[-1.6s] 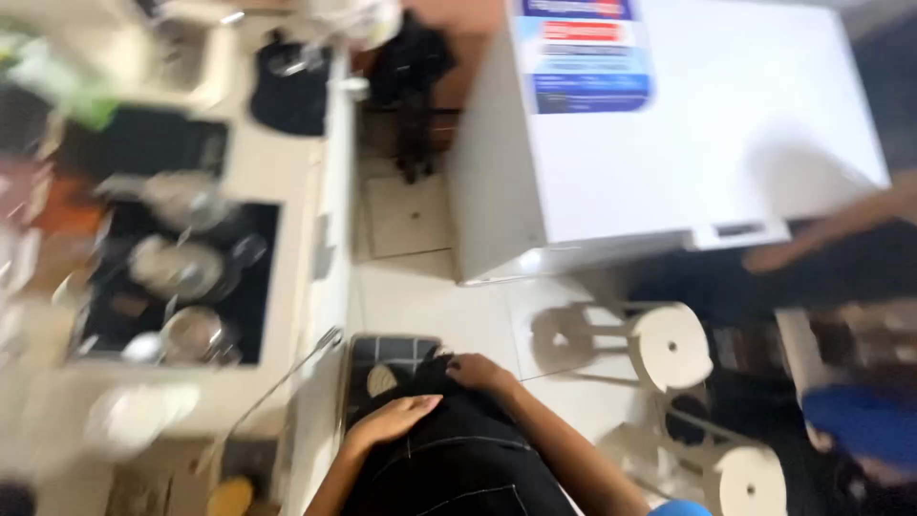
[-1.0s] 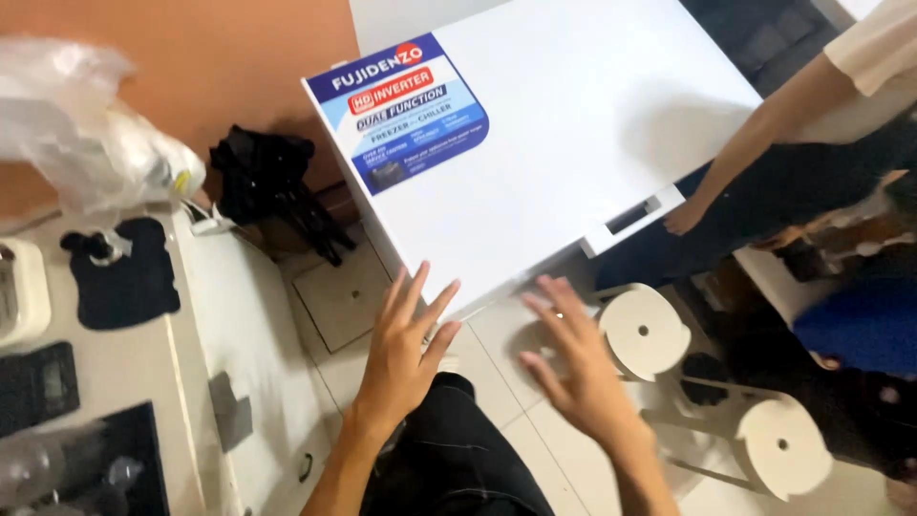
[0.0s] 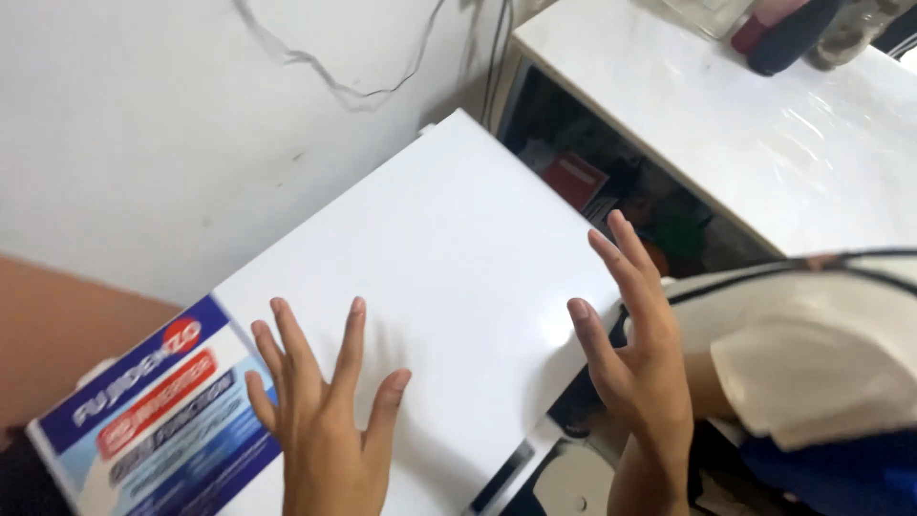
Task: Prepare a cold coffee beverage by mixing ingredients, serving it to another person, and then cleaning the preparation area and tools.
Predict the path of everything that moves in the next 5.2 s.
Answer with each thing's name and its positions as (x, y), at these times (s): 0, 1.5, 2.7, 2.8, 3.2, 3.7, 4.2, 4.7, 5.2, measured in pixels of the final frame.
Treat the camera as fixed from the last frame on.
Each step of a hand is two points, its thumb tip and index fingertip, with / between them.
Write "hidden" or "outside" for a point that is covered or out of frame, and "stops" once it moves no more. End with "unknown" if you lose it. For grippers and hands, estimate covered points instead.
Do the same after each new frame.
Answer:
dark syrup bottle with red cap: (792, 36) (584, 347) hidden hidden hidden hidden hidden hidden hidden
left hand: (405, 373)/(362, 309) (434, 416)/(407, 366) unknown
right hand: (566, 299)/(595, 237) (587, 337)/(599, 314) outside outside outside unknown

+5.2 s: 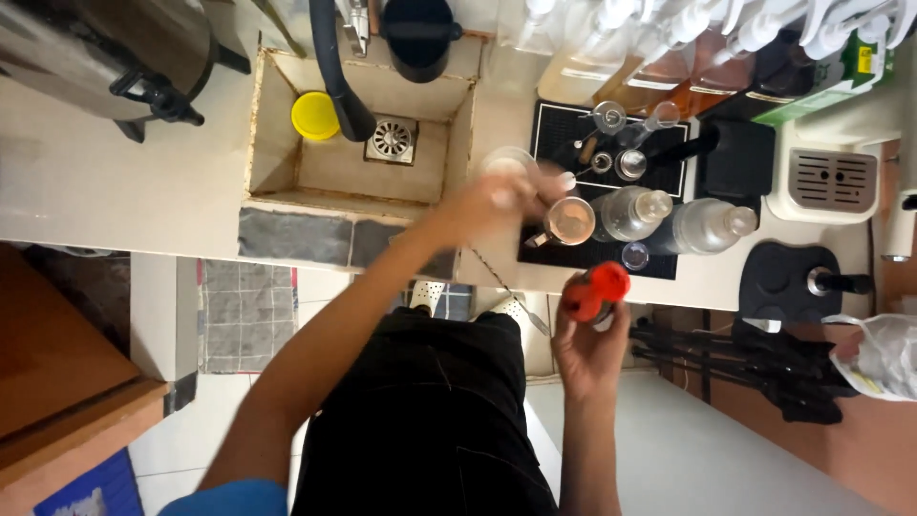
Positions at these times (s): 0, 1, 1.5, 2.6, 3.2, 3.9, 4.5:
dark syrup bottle with red cap: (596, 301) (609, 264) (605, 251) (598, 258) (588, 268) (577, 261) (572, 249)
clear plastic cup of milk: (506, 169) (503, 217) stops
left hand: (535, 222)/(565, 193) (501, 245)/(503, 189) (507, 236)/(498, 189) (507, 237)/(491, 187) (505, 236)/(491, 186) (499, 233)/(492, 186) (476, 226)/(485, 185)
right hand: (625, 298)/(589, 274) (631, 268)/(613, 252) (620, 255)/(612, 241) (606, 260)/(605, 248) (596, 268)/(599, 257) (582, 261)/(590, 249) (582, 250)/(580, 233)

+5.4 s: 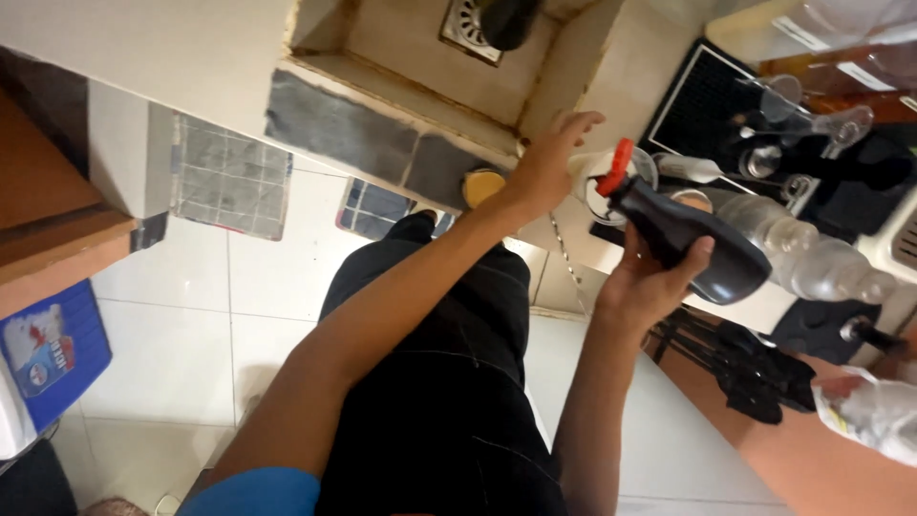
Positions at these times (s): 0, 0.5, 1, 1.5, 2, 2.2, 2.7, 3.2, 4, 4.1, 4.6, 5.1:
dark syrup bottle with red cap: (686, 238) (696, 233) (702, 229) (714, 230) (718, 239) (720, 240) (729, 252) (723, 254) (723, 244) (722, 239) (708, 217) (709, 215)
clear plastic cup of milk: (609, 182) (606, 189) (607, 185) (617, 184) (615, 182) (616, 180) (620, 177) (629, 185) stops
left hand: (563, 168)/(604, 118) (567, 167)/(605, 119) (572, 169)/(606, 121) (580, 168)/(602, 124) (562, 166)/(599, 124) (564, 165)/(600, 125) (564, 168)/(601, 125) (665, 146)/(756, 128) (669, 144)/(717, 143) (665, 148)/(712, 143) (671, 136)/(712, 143) (671, 145)/(737, 130)
right hand: (710, 251)/(697, 217) (718, 244)/(711, 209) (721, 242)/(719, 217) (734, 248)/(727, 216) (739, 256)/(735, 227) (743, 258)/(739, 227) (747, 264)/(741, 233) (752, 278)/(734, 235) (750, 270)/(728, 226) (748, 267)/(729, 219) (740, 249)/(722, 203) (742, 252)/(719, 210)

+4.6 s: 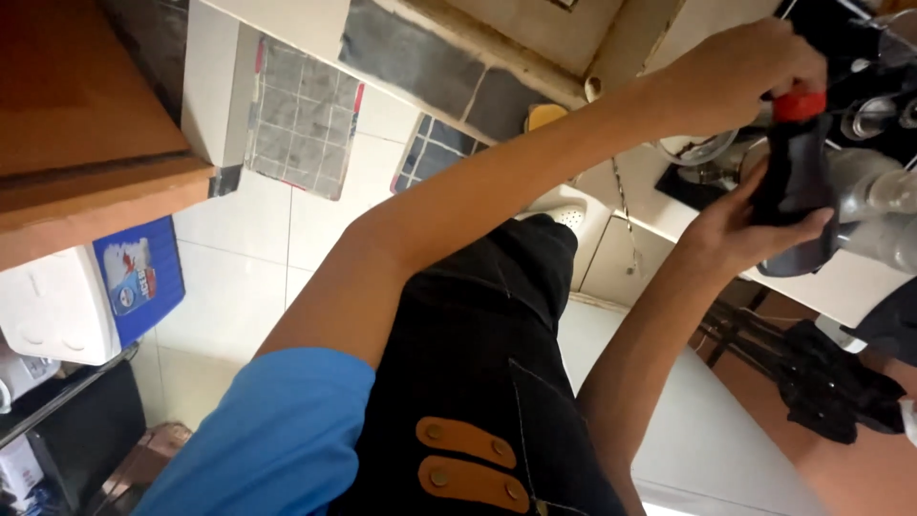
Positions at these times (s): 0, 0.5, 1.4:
dark syrup bottle with red cap: (795, 179) (795, 182) (833, 227)
clear plastic cup of milk: (696, 145) (696, 145) (709, 110)
left hand: (759, 87)/(808, 92) (759, 95)/(840, 74) (669, 139)/(764, 62)
right hand: (831, 216)/(811, 170) (833, 220)/(807, 177) (851, 258)/(834, 222)

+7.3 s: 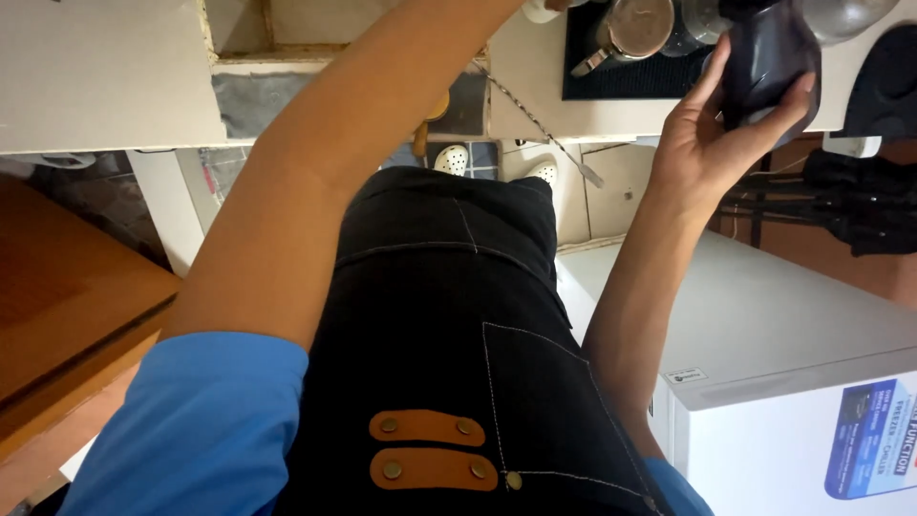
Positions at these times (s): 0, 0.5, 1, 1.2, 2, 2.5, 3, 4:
dark syrup bottle with red cap: (767, 64) (757, 74) (760, 89) (762, 111) outside outside outside outside
clear plastic cup of milk: (542, 9) (542, 9) (542, 9) (542, 9) (542, 9) (542, 9) (542, 9) outside
espresso shot glass with wooden handle: (437, 106) (437, 106) (437, 106) (437, 106) (437, 106) (437, 106) (437, 106) (565, 117)
right hand: (809, 86)/(793, 50) (796, 91)/(776, 57) (782, 124)/(756, 96) (745, 120)/(711, 90) (910, 94)/(880, 71) (824, 128)/(807, 79) (457, 179)/(459, 192) (549, 168)/(533, 172)

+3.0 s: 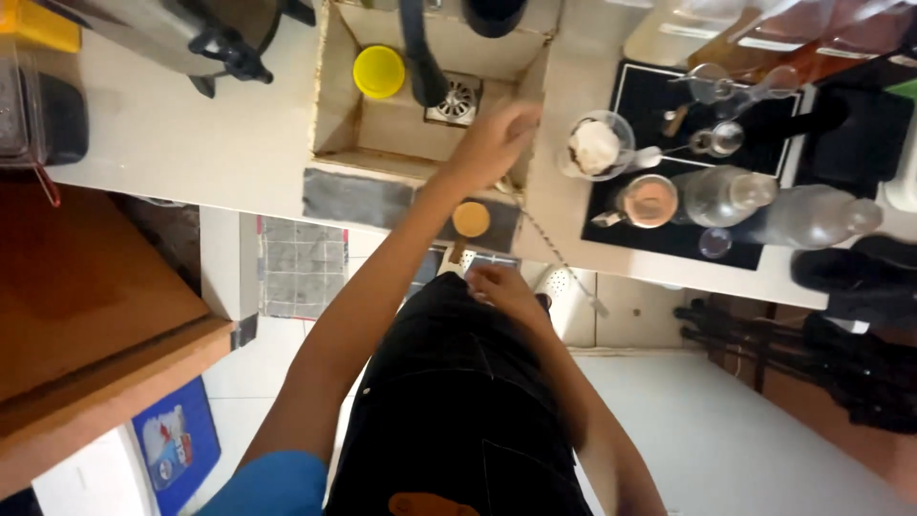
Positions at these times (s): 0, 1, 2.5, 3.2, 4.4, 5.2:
clear plastic cup of milk: (595, 146) (584, 155) (492, 222) stops
espresso shot glass with wooden handle: (470, 219) (557, 261) (531, 207) (516, 202) (503, 206) (523, 200)
left hand: (525, 131)/(538, 110) (582, 189)/(592, 117) (508, 254)/(484, 169) (506, 252)/(473, 162) stops
right hand: (469, 278)/(469, 287) (543, 289)/(530, 289) (537, 244)/(547, 235) (526, 242)/(535, 231) (522, 242)/(531, 226) (533, 234)/(526, 238)

